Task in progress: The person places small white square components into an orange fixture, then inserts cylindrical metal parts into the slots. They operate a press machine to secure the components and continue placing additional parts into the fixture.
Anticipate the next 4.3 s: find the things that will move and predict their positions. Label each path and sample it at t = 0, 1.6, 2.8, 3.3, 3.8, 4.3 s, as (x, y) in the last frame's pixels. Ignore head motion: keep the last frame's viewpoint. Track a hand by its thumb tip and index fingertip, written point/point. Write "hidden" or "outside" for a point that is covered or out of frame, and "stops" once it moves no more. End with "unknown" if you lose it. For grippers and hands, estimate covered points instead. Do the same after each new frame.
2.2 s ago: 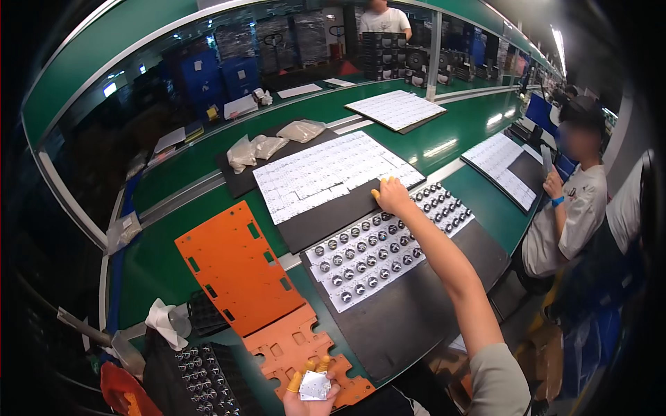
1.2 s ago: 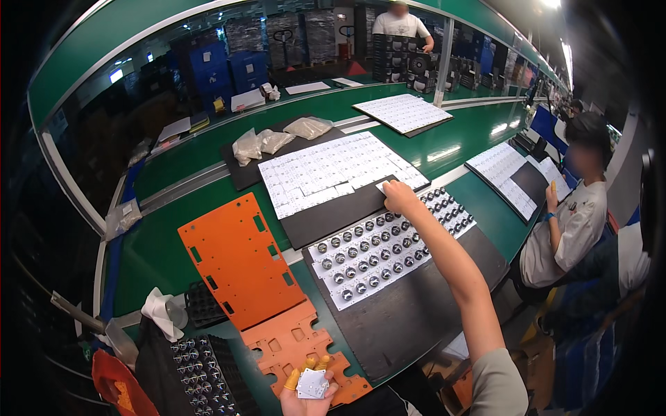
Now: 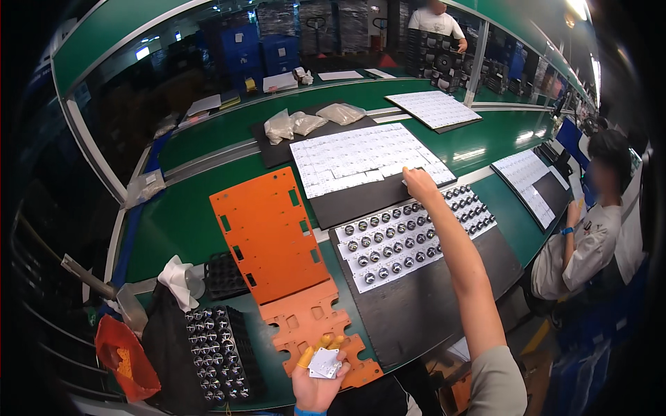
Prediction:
stack of white square plates: (325, 363) (328, 361) (297, 399) (289, 404) (294, 402) (303, 405)
black cylindrical lens part: hidden hidden hidden (231, 342) (274, 371) (319, 388)
left hand: (306, 347)/(328, 336) (308, 347)/(329, 336) (295, 395)/(292, 380) (302, 406)/(286, 382) (303, 405)/(294, 381) (327, 399)/(298, 375)
right hand: (411, 182)/(408, 177) (405, 171)/(400, 162) (232, 352)/(236, 337) (228, 349)/(234, 337) (279, 379)/(278, 370) (325, 394)/(320, 382)

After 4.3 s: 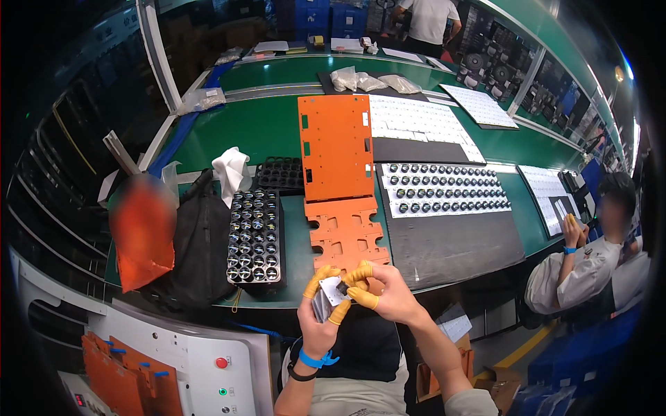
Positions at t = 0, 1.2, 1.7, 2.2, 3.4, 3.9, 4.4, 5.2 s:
stack of white square plates: (323, 304) (334, 305) (331, 304) (320, 292) (325, 287) (310, 297) (304, 297) (304, 308)
white square plate: (333, 290) (344, 292) (342, 289) (332, 279) (370, 219) stops
black cylindrical lens part: hidden hidden hidden hidden hidden hidden (269, 222) (328, 293)
left hand: (349, 299)/(328, 271) (357, 300)/(343, 274) (356, 297)/(340, 273) (347, 286)/(333, 264) (342, 280)/(340, 270) (310, 297)/(316, 278) (292, 290)/(306, 273) (330, 309)/(311, 276)
right hand: (348, 294)/(346, 281) (361, 297)/(355, 282) (358, 295)/(353, 284) (353, 295)/(348, 275) (374, 220)/(391, 226) (287, 228)/(301, 221) (266, 227)/(276, 217) (335, 299)/(331, 285)

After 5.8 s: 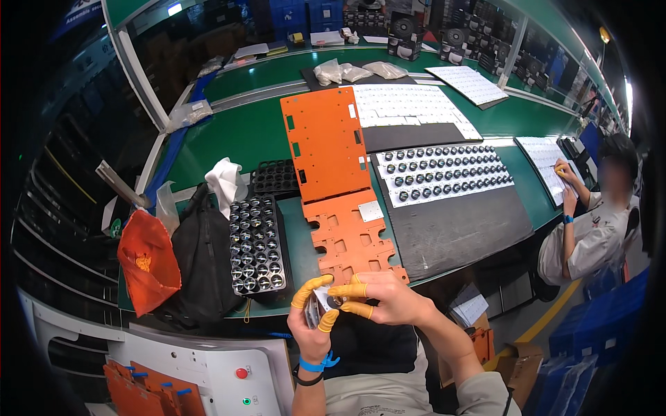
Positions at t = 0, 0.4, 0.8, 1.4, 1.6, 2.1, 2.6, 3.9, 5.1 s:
stack of white square plates: (313, 310) (319, 302) (338, 287) (340, 289) (333, 290) (323, 292) (307, 297) (328, 312) (338, 308)
white square plate: (325, 298) (330, 287) (385, 238) (379, 236) stops
black cylindrical lens part: hidden hidden hidden hidden hidden hidden (267, 221) (350, 293) (361, 298)
left hand: (341, 310)/(317, 279) (340, 294)/(325, 274) (355, 274)/(345, 257) (357, 275)/(357, 268) (352, 285)/(343, 264) (321, 288)/(323, 269) (292, 293)/(315, 274) (364, 309)/(333, 288) (372, 306)/(344, 285)
right hand: (345, 309)/(333, 292) (346, 306)/(341, 282) (389, 242)/(394, 236) (381, 233)/(402, 243) (380, 233)/(401, 240) (331, 227)/(343, 218) (262, 227)/(272, 216) (359, 300)/(354, 284) (377, 312)/(363, 293)

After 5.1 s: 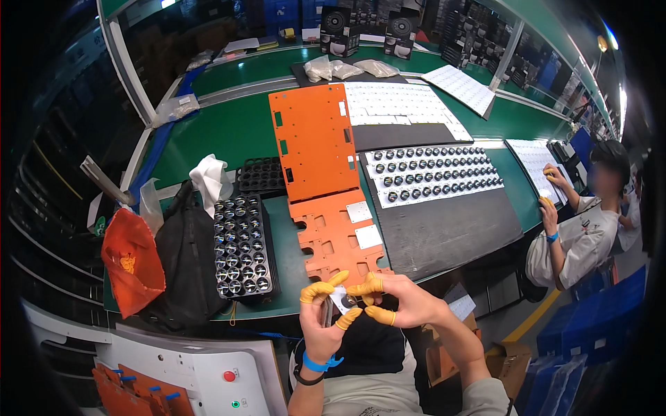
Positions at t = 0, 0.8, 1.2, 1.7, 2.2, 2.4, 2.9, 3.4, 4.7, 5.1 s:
stack of white square plates: (327, 311) (337, 304) (330, 298) (313, 299) (304, 304) (309, 306) (318, 298) (318, 314) stops
white square plate: (342, 301) (381, 263) (378, 263) hidden hidden hidden hidden (379, 262) stops
black cylindrical lens part: hidden hidden hidden hidden (253, 206) (256, 203) (315, 269) (338, 298) stops
left hand: (362, 309)/(333, 287) (358, 292)/(343, 274) (352, 300)/(329, 274) (318, 293)/(320, 274) (303, 298)/(314, 277) (307, 303)/(318, 280) (311, 299)/(323, 276) (349, 312)/(322, 281) (334, 305)/(328, 277) (338, 302)/(328, 290)
right hand: (367, 315)/(353, 295) (386, 261)/(390, 265) (385, 259)/(402, 259) (290, 242)/(300, 235) (250, 213)/(260, 201) (251, 210)/(262, 201) (320, 276)/(314, 261) (347, 305)/(336, 285) (352, 309)/(344, 290) (350, 308)/(349, 291)

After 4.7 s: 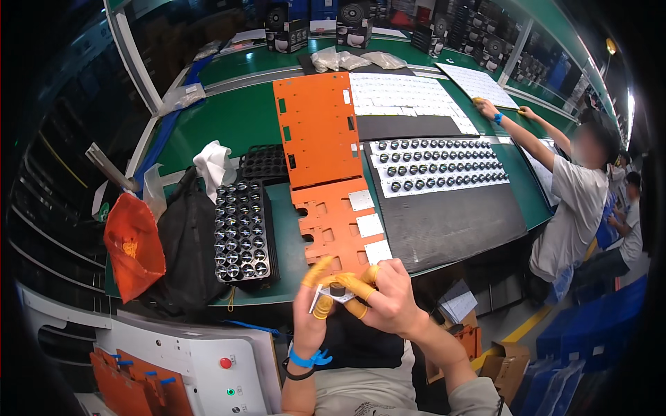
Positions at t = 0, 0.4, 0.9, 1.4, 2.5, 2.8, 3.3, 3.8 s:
stack of white square plates: (315, 301) (316, 306) (297, 285) (302, 279) (290, 316) (290, 314) (302, 311) (309, 303)
white square plate: (336, 294) (337, 291) (316, 269) stops
black cylindrical lens part: hidden hidden hidden hidden hidden (251, 183) (292, 245) (324, 268)
left hand: (331, 293)/(327, 264) (336, 290)/(326, 278) (307, 270)/(300, 275) (311, 271)/(302, 277) (294, 328)/(299, 298) (287, 312)/(302, 297) (284, 303)/(323, 295) (294, 300)/(326, 282)
right hand: (350, 298)/(342, 278) (348, 297)/(348, 279) (347, 294)/(345, 273) (333, 306)/(331, 288) (252, 199)/(255, 181) (249, 188)/(256, 178) (293, 254)/(290, 233) (326, 277)/(321, 257)

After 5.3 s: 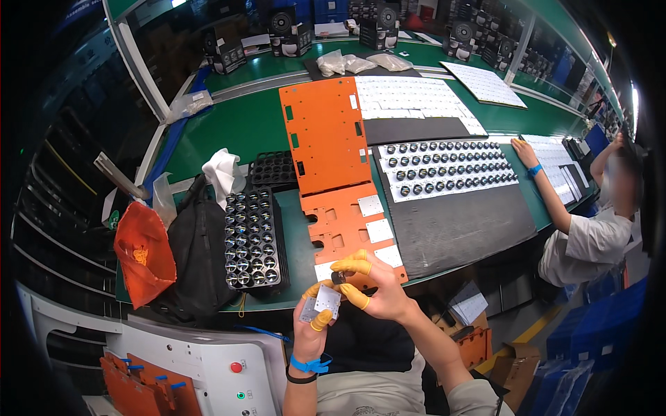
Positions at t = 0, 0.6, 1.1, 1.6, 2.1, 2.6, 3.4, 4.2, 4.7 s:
stack of white square plates: (310, 309) (307, 310) (306, 311) (304, 314) (305, 311) (306, 308) hidden (314, 289) (309, 256)
white square plate: (328, 302) (327, 302) (326, 300) (324, 304) (323, 303) (325, 301) (359, 319) (336, 272) (325, 243)
black cylindrical lens part: (338, 277) (341, 277) (338, 284) (336, 301) (331, 305) (330, 305) (350, 312) hidden hidden
left hand: (327, 311)/(324, 283) (327, 315)/(322, 282) (329, 313)/(318, 281) (337, 324)/(312, 282) (341, 319)/(313, 281) (330, 317)/(319, 281) (320, 310)/(354, 292) (334, 272)/(323, 270) (318, 244)/(306, 248)
right hand: (342, 288)/(336, 268) (344, 289)/(339, 266) (342, 297)/(338, 273) (344, 311)/(336, 288) (339, 314)/(329, 293) (341, 320)/(331, 300) (347, 314)/(349, 297) (365, 293)/(364, 269) (360, 291)/(361, 269)

